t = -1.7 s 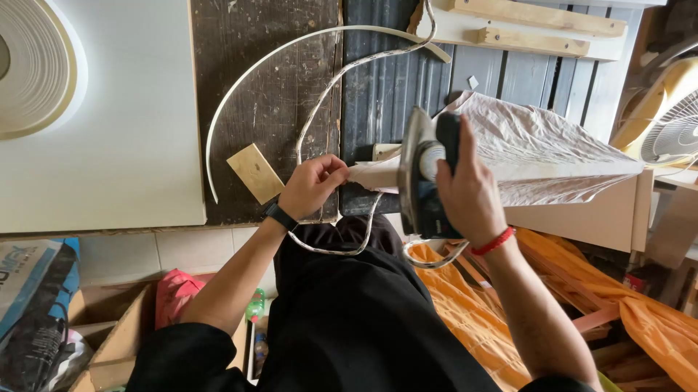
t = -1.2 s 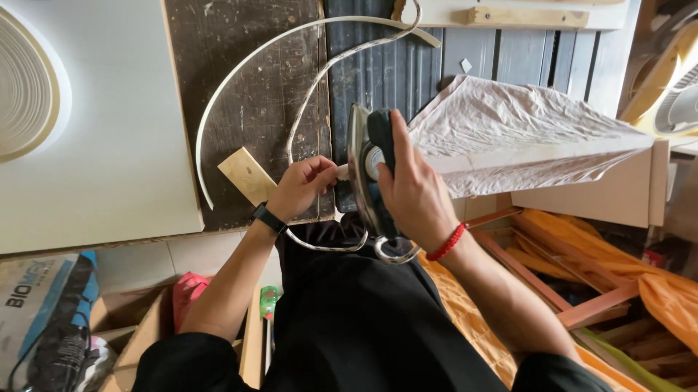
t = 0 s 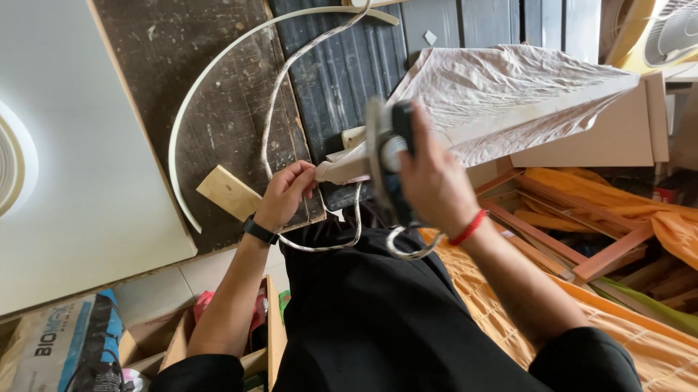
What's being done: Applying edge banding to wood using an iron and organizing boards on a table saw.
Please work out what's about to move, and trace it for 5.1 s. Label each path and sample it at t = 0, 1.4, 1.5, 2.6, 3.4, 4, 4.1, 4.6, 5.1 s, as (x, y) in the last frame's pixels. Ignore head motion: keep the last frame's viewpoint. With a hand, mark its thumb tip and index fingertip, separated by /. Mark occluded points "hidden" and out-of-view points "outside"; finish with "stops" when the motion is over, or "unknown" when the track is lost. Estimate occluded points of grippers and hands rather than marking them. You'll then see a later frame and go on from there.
blue clothes iron: (393, 161) (394, 148) (435, 137) (461, 146) (455, 141) (523, 123) (499, 130) (513, 124) (547, 118)
pale pink cloth: (491, 107) (503, 108) (509, 106) (517, 106) (508, 107) (476, 109) (504, 102) (503, 104) (462, 111)
right hand: (395, 155)/(405, 105) (391, 144)/(402, 97) (452, 124)/(460, 82) (458, 147)/(475, 97) (460, 142)/(472, 98) (538, 112)/(557, 71) (493, 128)/(516, 83) (527, 111)/(539, 78) (559, 105)/(575, 69)

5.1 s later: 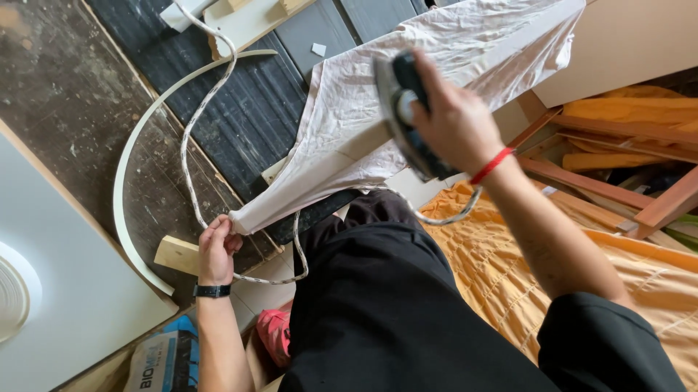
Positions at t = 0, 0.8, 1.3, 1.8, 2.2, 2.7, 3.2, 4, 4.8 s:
blue clothes iron: (410, 114) (390, 104) (461, 71) (331, 134) (328, 156) (457, 87) (543, 50) (548, 39) (544, 43)
pale pink cloth: (376, 109) (365, 122) (376, 113) (404, 91) (407, 97) (377, 114) (390, 110) (378, 110) (379, 113)
left hand: (227, 222)/(233, 226) (225, 226)/(231, 230) (225, 226)/(229, 232) (225, 224)/(231, 231) (224, 223)/(231, 227) (219, 228)/(226, 226) (215, 231)/(219, 227) (208, 232)/(213, 225) (203, 240)/(207, 241)
right hand: (418, 95)/(415, 53) (392, 85)/(378, 39) (468, 35)/(481, 30) (317, 106)/(311, 76) (307, 173)/(291, 116) (466, 71)/(480, 19) (556, 13)/(567, 17) (565, 9)/outside (560, 16)/outside

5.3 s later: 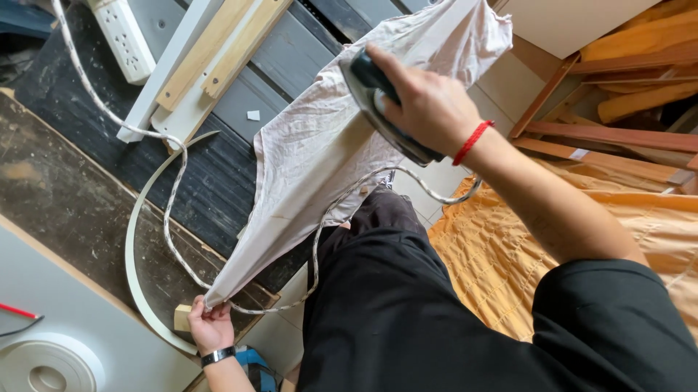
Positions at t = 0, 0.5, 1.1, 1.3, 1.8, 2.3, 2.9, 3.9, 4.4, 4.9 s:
blue clothes iron: (384, 106) (454, 42) (467, 14) (435, 26) (407, 31) outside (462, 1) (243, 250) outside outside
pale pink cloth: (333, 147) (338, 138) (341, 132) (340, 137) (336, 135) (344, 129) (341, 138) (259, 248) stops
left hand: (203, 305)/(206, 306) (201, 301)/(204, 298) (201, 303)/(203, 299) (208, 301)/(210, 305) (205, 305)/(208, 305) (206, 305)/(211, 313) (214, 303)/(217, 319) (263, 307)/(272, 311) outside (181, 389)/(182, 374)
right hand: (392, 85)/(375, 45) (457, 20)/outside outside outside (399, 7)/outside outside outside (224, 242)/(225, 221) outside (24, 248)/outside

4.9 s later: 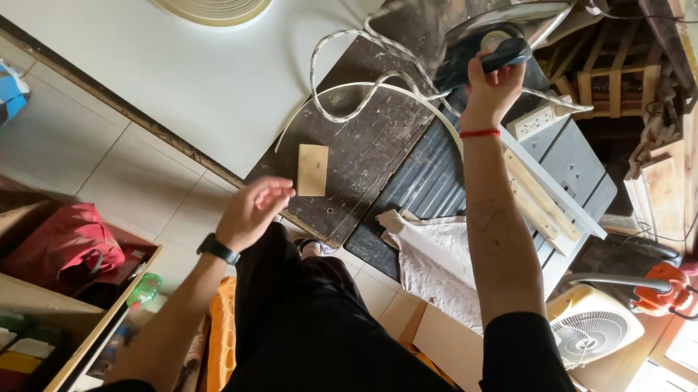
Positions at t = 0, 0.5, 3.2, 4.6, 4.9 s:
blue clothes iron: (496, 46) (480, 38) hidden hidden hidden
pale pink cloth: (442, 259) (442, 259) (528, 270) (497, 247) (497, 247)
small wooden block: (312, 170) (312, 170) (357, 227) (423, 245) (423, 242)
left hand: (287, 198)/(290, 187) (313, 199)/(302, 172) (359, 252)/(339, 223) (396, 237)/(390, 229) (397, 237)/(386, 231)
right hand: (471, 60)/(491, 55) (454, 57)/(478, 47) (564, 275)/(563, 270) (419, 257)/(420, 234) (414, 250)/(414, 226)

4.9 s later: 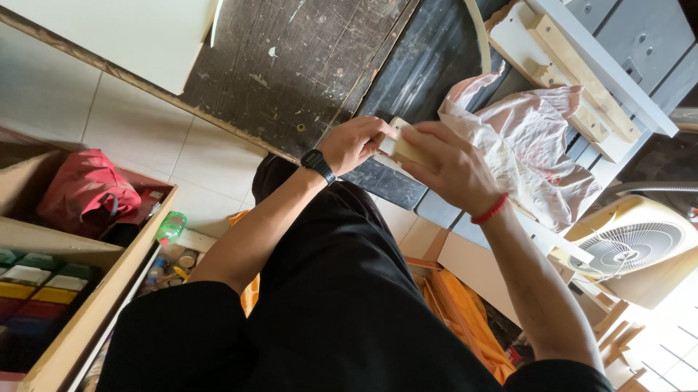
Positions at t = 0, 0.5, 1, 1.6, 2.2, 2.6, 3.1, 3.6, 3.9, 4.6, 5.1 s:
small wooden block: (411, 150) (399, 145) (403, 153) (392, 153) (400, 163) (401, 162) (430, 171) (494, 211) (459, 178) (488, 209) (563, 262)
left hand: (388, 150)/(375, 143) (388, 148)/(376, 142) (388, 151)/(376, 142) (387, 148)/(377, 141) (389, 150)/(382, 139) (385, 143)/(383, 138) (397, 150)/(398, 137) (405, 151)/(402, 138) (405, 149)/(405, 137) (404, 152)/(402, 135) (398, 164)/(403, 131)
right hand: (401, 162)/(399, 132) (392, 162)/(392, 131) (395, 163)/(394, 140) (388, 163)/(384, 144) (393, 171)/(391, 153) (400, 171)/(395, 160) (428, 181)/(419, 173) (490, 214)/(490, 210) (459, 185)/(454, 180) (484, 214)/(491, 204) (557, 260)/(570, 258)

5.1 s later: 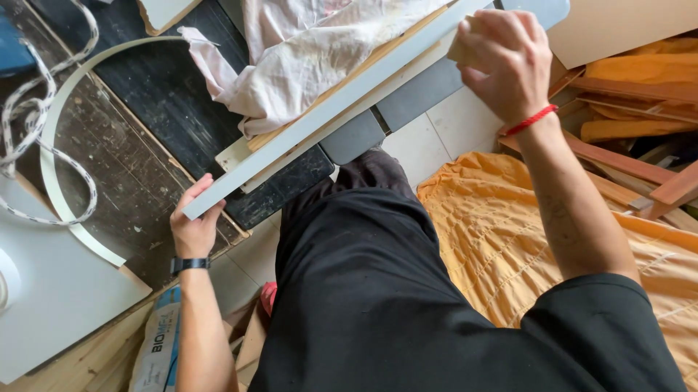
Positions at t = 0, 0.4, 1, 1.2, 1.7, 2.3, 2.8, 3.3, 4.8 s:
small wooden block: (462, 47) (354, 90) (336, 42) (301, 96) (302, 106) (392, 35) outside (447, 1) outside
left hand: (224, 203)/(204, 179) (185, 182)/(172, 162) (323, 158)/(300, 115) (327, 164)/(297, 118) (324, 169)/(298, 119) (347, 139)/(323, 99) (409, 84)/(394, 43) (414, 93)/(402, 57) (391, 73)/(403, 38)
right hand: (458, 51)/(455, 39) (343, 107)/(349, 74) (326, 59)/(325, 32) (304, 100)/(299, 80) (306, 114)/(302, 88) (398, 25)/(406, 11) outside (448, 14)/outside outside

